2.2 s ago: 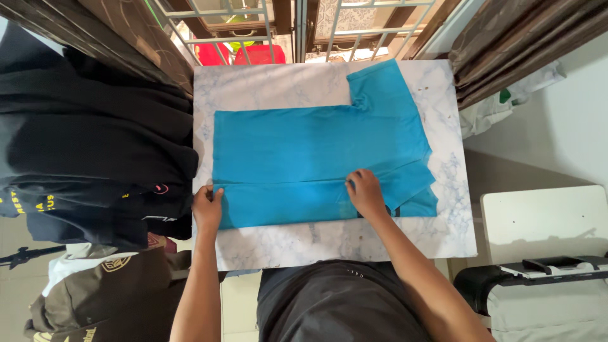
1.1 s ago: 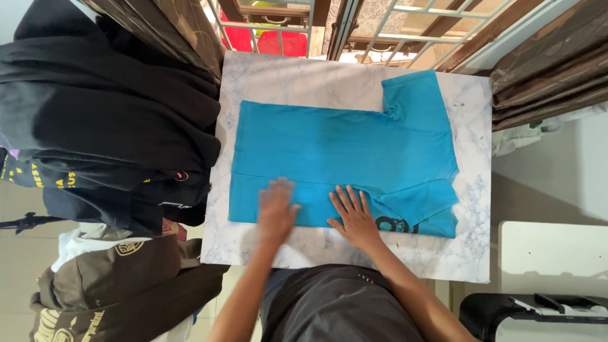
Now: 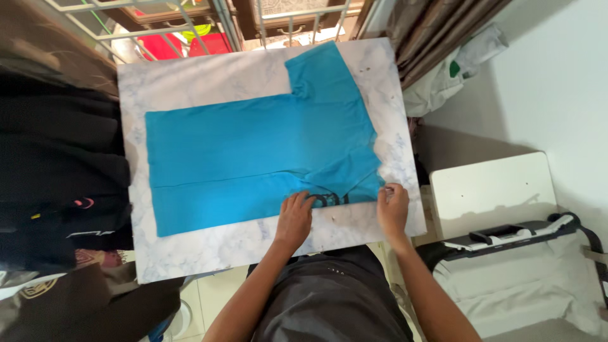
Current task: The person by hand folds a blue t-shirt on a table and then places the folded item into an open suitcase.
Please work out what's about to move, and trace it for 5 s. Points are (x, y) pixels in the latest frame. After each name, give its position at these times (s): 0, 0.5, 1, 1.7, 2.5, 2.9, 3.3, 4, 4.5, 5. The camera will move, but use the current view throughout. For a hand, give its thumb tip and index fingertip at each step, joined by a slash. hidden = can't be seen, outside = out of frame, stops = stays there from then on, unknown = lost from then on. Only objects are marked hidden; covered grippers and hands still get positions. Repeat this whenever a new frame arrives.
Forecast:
left hand: (310, 212)/(313, 198) (321, 203)/(316, 195) (331, 204)/(322, 187) (328, 192)/(324, 192) (315, 168)/(317, 172) (311, 163)/(310, 164) (322, 169)/(308, 160) (317, 192)/(308, 181) (299, 177)/(296, 163) (304, 168)/(299, 164)
right hand: (380, 189)/(385, 188) (386, 187)/(392, 190) (381, 183)/(369, 186) (373, 159)/(379, 159) (375, 139)/(370, 141) (373, 143)/(363, 148) (380, 156)/(374, 158) (371, 193)/(373, 193) stops

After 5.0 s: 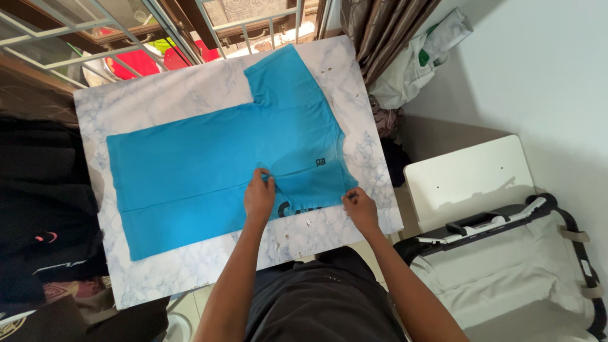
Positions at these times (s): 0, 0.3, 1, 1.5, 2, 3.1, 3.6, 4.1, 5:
left hand: (271, 177)/(266, 174) (286, 202)/(279, 198) (279, 182)/(273, 188) (279, 186)/(274, 189) (293, 196)/(286, 182) (275, 197)/(268, 181) (297, 199)/(281, 174) (297, 203)/(279, 175) (268, 203)/(246, 186)
right hand: (342, 197)/(347, 198) (355, 197)/(357, 197) (336, 162)/(343, 166) (337, 161)/(342, 164) (331, 177)/(333, 173) (310, 203)/(313, 179) (304, 205)/(308, 179) (295, 199)/(292, 177) (308, 203)/(311, 176)

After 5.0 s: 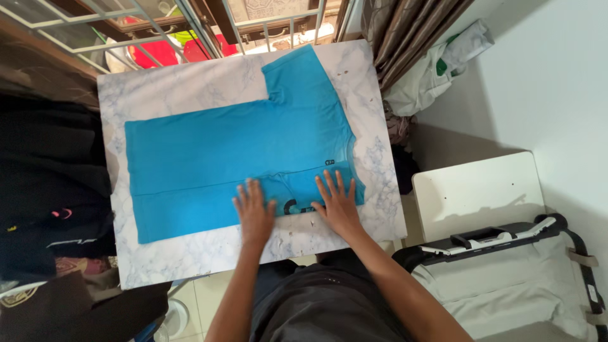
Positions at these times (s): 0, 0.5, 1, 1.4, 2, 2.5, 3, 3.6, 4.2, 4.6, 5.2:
blue t-shirt: (251, 158) (253, 161) (252, 164) (248, 167) (244, 162) (247, 158) (249, 164) (251, 166) (236, 164) (238, 186) (243, 188)
left hand: (274, 199)/(255, 180) (233, 218)/(202, 206) (201, 205)/(193, 190) (170, 164)/(170, 135) (160, 158)/(155, 117) (158, 156)/(153, 119) (157, 157)/(147, 129) (148, 143)/(146, 134) (124, 142)/(128, 137) (127, 181)/(131, 174) (135, 203)/(140, 194)
right hand: (314, 202)/(319, 176) (313, 209)/(317, 181) (313, 191)/(318, 177) (309, 147)/(311, 123) (303, 106)/(292, 67) (307, 106)/(274, 58) (306, 104)/(298, 89) (297, 103)/(297, 86) (310, 108)/(308, 92) (327, 173)/(316, 163) (331, 182)/(321, 171)

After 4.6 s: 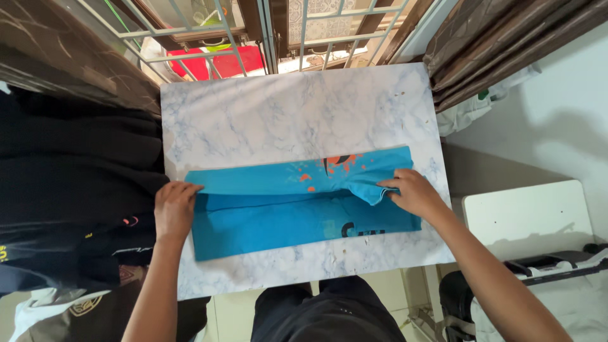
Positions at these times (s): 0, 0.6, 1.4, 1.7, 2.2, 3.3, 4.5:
left hand: (195, 192)/(199, 186) (198, 214)/(203, 206) (281, 195)/(273, 173) (300, 191)/(287, 168) (231, 189)/(201, 174) (323, 192)/(326, 174) (364, 174)/(368, 155)
right hand: (391, 194)/(380, 184) (392, 203)/(382, 191) (312, 193)/(312, 171) (308, 194)/(314, 167) (307, 194)/(315, 167) (379, 193)/(384, 182) (407, 154)/(408, 150)

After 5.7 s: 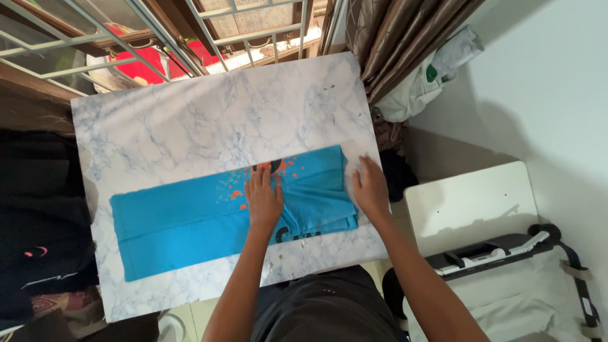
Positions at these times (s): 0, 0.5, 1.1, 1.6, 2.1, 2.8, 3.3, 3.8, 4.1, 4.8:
left hand: (279, 187)/(268, 169) (295, 223)/(286, 217) (292, 209)/(298, 215) (289, 226)/(279, 217) (285, 237)/(290, 221) (287, 209)/(282, 206) (280, 182)/(276, 183) (272, 170)/(267, 167) (264, 192)/(267, 192) (271, 199)/(269, 197)
right hand: (354, 171)/(361, 157) (347, 206)/(354, 203) (344, 205)/(342, 208) (341, 231)/(347, 227) (346, 237)/(340, 230) (344, 208)/(343, 204) (331, 163)/(333, 161) (330, 156)/(333, 149) (345, 179)/(346, 179) (342, 189)/(343, 189)

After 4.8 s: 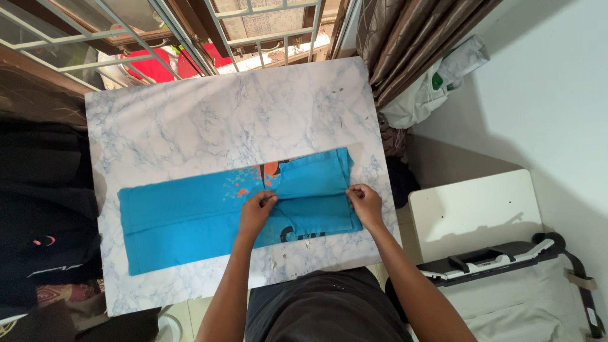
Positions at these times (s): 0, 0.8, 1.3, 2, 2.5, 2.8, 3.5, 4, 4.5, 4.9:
left hand: (275, 198)/(273, 196) (298, 192)/(289, 170) (288, 196)/(286, 165) (287, 197)/(285, 164) (288, 197)/(286, 163) (288, 196)/(285, 164) (192, 232)/(175, 214) (180, 245)/(156, 229) (120, 240)/(109, 233) (144, 226)/(135, 228)
right hand: (347, 190)/(347, 191) (317, 207)/(317, 185) (316, 183)/(323, 162) (313, 178)/(322, 151) (335, 170)/(357, 150) (299, 213)/(297, 190) (292, 217)/(301, 191) (294, 227)/(302, 200) (220, 231)/(212, 210) (138, 242)/(145, 232)

